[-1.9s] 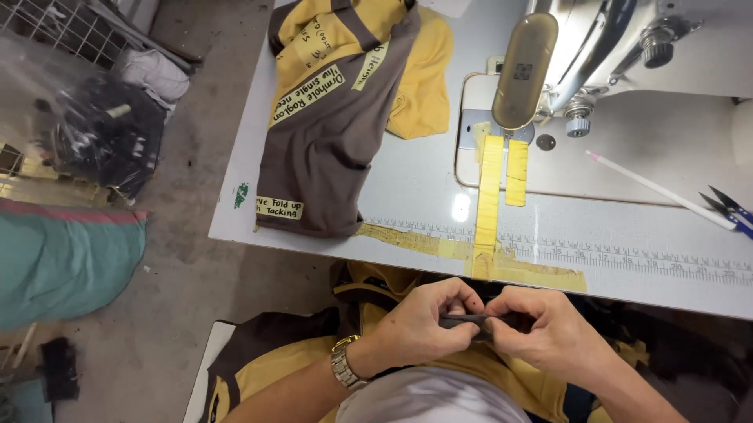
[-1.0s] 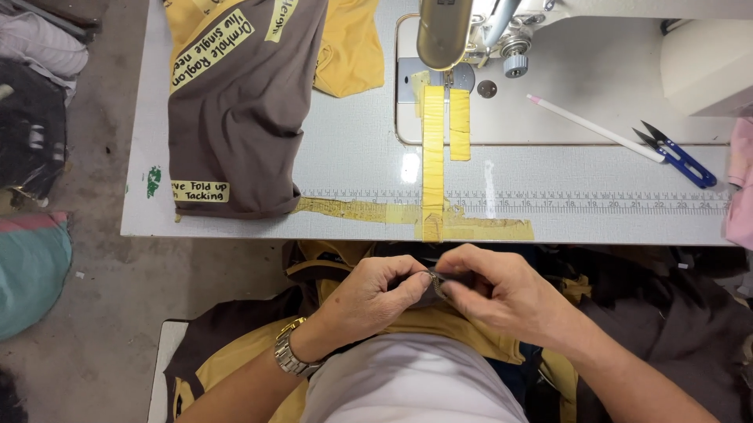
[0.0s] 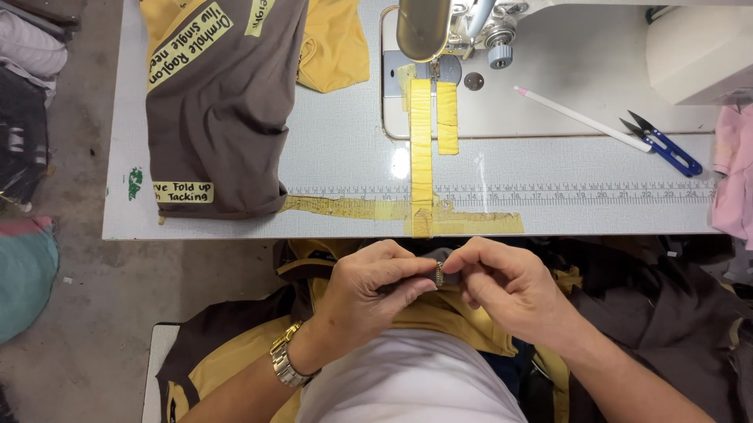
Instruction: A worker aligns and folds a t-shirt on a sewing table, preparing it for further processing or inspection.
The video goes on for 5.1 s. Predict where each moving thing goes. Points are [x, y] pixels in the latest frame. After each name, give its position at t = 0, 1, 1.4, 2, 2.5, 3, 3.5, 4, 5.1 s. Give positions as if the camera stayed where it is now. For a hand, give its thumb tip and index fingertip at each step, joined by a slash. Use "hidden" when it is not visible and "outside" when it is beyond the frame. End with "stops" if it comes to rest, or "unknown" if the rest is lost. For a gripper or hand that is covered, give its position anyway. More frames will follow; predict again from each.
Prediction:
brown and yellow t-shirt: [435, 300] [415, 316] [421, 318] [416, 289] [419, 284] [417, 281] [420, 281] [420, 278] [430, 272]
left hand: [431, 286]/[437, 266] [411, 290]/[415, 290] [432, 313]/[423, 300] [417, 338]/[425, 338] [414, 328]/[422, 330] [418, 318]/[428, 322] [432, 317]/[428, 333] [426, 329]/[431, 334] [431, 298]/[429, 302]
right hand: [467, 269]/[449, 274] [430, 285]/[438, 297] [437, 302]/[436, 301] [460, 352]/[459, 357] [450, 348]/[455, 326] [455, 343]/[452, 330] [451, 348]/[444, 326] [452, 329]/[453, 333] [466, 312]/[444, 304]

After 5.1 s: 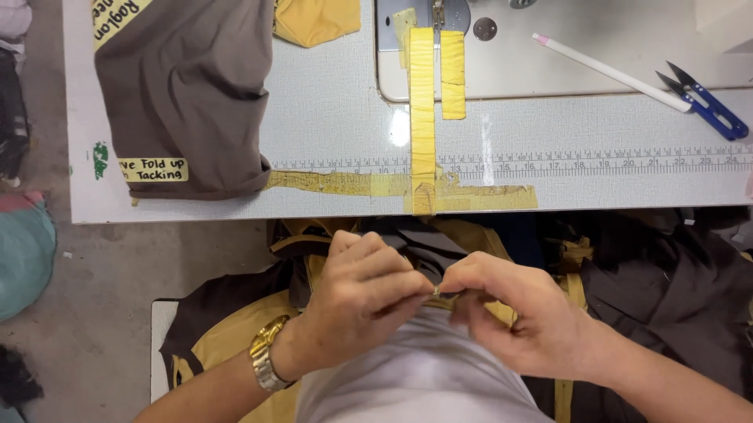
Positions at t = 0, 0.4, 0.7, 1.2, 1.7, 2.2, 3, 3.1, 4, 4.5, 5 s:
brown and yellow t-shirt: [429, 256] [425, 290] [425, 289] [428, 291] [395, 342] [353, 285] [348, 278] [348, 278] [364, 259] [367, 262] [314, 249]
left hand: [430, 287]/[428, 291] [428, 279]/[427, 282] [418, 265]/[426, 277] [428, 266]/[433, 267] [435, 236]/[427, 270] [338, 180]/[343, 185] [297, 229]/[298, 231] [300, 235]/[301, 235] [371, 309]/[385, 311] [381, 316]/[398, 308] [383, 288]/[384, 281]
right hand: [469, 299]/[444, 292] [440, 285]/[434, 281] [443, 279]/[448, 282] [447, 267]/[441, 270] [473, 243]/[465, 245] [400, 176]/[402, 179] [429, 248]/[414, 245] [428, 247]/[411, 243] [426, 294]/[487, 325] [429, 305]/[453, 319] [417, 284]/[412, 294]

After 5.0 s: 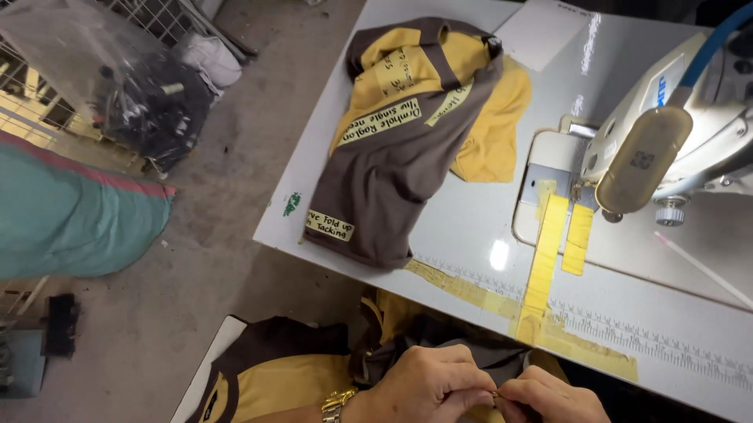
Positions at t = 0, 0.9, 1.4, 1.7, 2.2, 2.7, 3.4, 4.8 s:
brown and yellow t-shirt: [429, 335] [453, 406] [424, 398] [433, 401] [415, 364] [382, 362] [398, 356] [453, 382]
sample t-shirt with handwritten labels: [409, 132] [409, 132] [409, 132] [409, 132] [409, 132] [409, 130] [411, 152] [474, 166]
left hand: [490, 395]/[493, 389] [479, 380]/[482, 385] [441, 368]/[440, 375] [443, 368]/[440, 381] [316, 253]/[288, 235] [345, 255]/[338, 248] [354, 276]/[350, 272] outside
right hand: [507, 405]/[503, 413] [491, 381]/[478, 361] [462, 375]/[458, 372] [459, 376]/[456, 377] [465, 383]/[467, 391] [374, 297]/[367, 294] [428, 323]/[426, 318] outside

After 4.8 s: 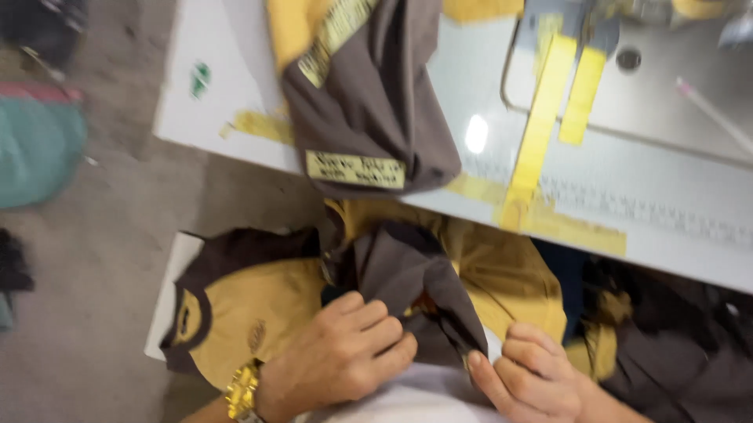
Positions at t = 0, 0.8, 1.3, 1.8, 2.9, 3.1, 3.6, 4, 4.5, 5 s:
brown and yellow t-shirt: [429, 282] [427, 280] [438, 273] [438, 278] [471, 295] [482, 285] [548, 293] [526, 248] [519, 224] [519, 217]
left hand: [409, 337]/[401, 344] [405, 334]/[396, 327] [443, 335]/[453, 329] [444, 346]/[456, 351] [520, 276]/[511, 274] [536, 248]/[528, 238] [623, 221]/[615, 195] [585, 154]/[583, 141] [583, 133]/[582, 124] [570, 123]/[573, 122]
right hand: [464, 365]/[471, 370] [461, 329]/[471, 333] [484, 351]/[472, 337] [470, 347]/[480, 354] [511, 250]/[511, 261] [536, 238]/[526, 244] [649, 208]/[610, 168] [620, 139]/[591, 141] [579, 141]/[576, 132] [588, 131]/[588, 122]

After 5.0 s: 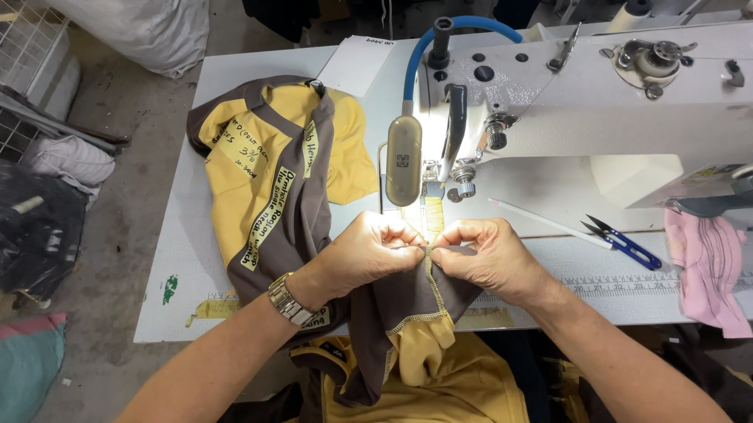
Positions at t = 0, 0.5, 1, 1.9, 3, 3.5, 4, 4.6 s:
brown and yellow t-shirt: [414, 327] [411, 351] [407, 369] [396, 350] [335, 396] outside [407, 350] [389, 329]
left hand: [421, 253]/[423, 252] [421, 287]/[422, 289] [406, 339]/[415, 335] [407, 368]/[412, 351] [288, 348]/[293, 339] outside [412, 296]/[407, 301] [410, 281]/[406, 287]
right hand: [433, 256]/[431, 250] [443, 294]/[440, 284] [435, 342]/[440, 337] [420, 345]/[420, 347] [372, 375]/[371, 321] outside [436, 225]/[448, 223] [460, 212]/[450, 231]

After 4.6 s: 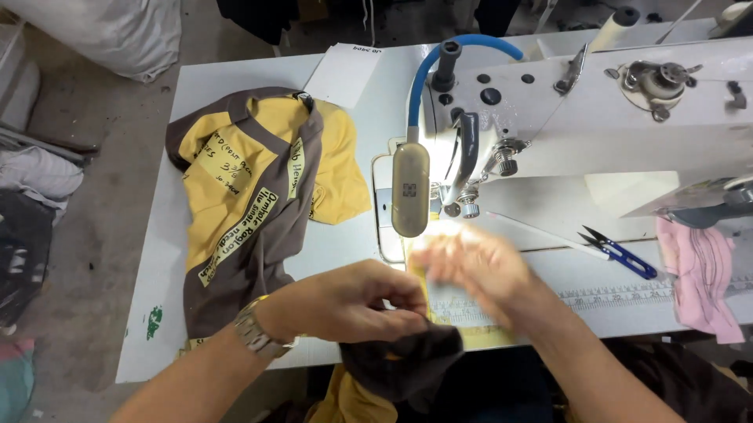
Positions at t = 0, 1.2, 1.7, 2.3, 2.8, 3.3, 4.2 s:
brown and yellow t-shirt: [394, 367] [430, 331] [431, 323] stops
left hand: [413, 313]/[409, 321] [429, 252]/[425, 244] [416, 260]/[419, 240] [423, 251]/[433, 231] [423, 246]/[423, 237] [424, 255]/[421, 248] [438, 251]/[438, 234]
right hand: [458, 236]/[449, 255] [436, 249]/[423, 239] [432, 243]/[428, 240] [430, 245]/[428, 237] [430, 245]/[430, 241] [429, 244]/[429, 241] [433, 253]/[432, 244]

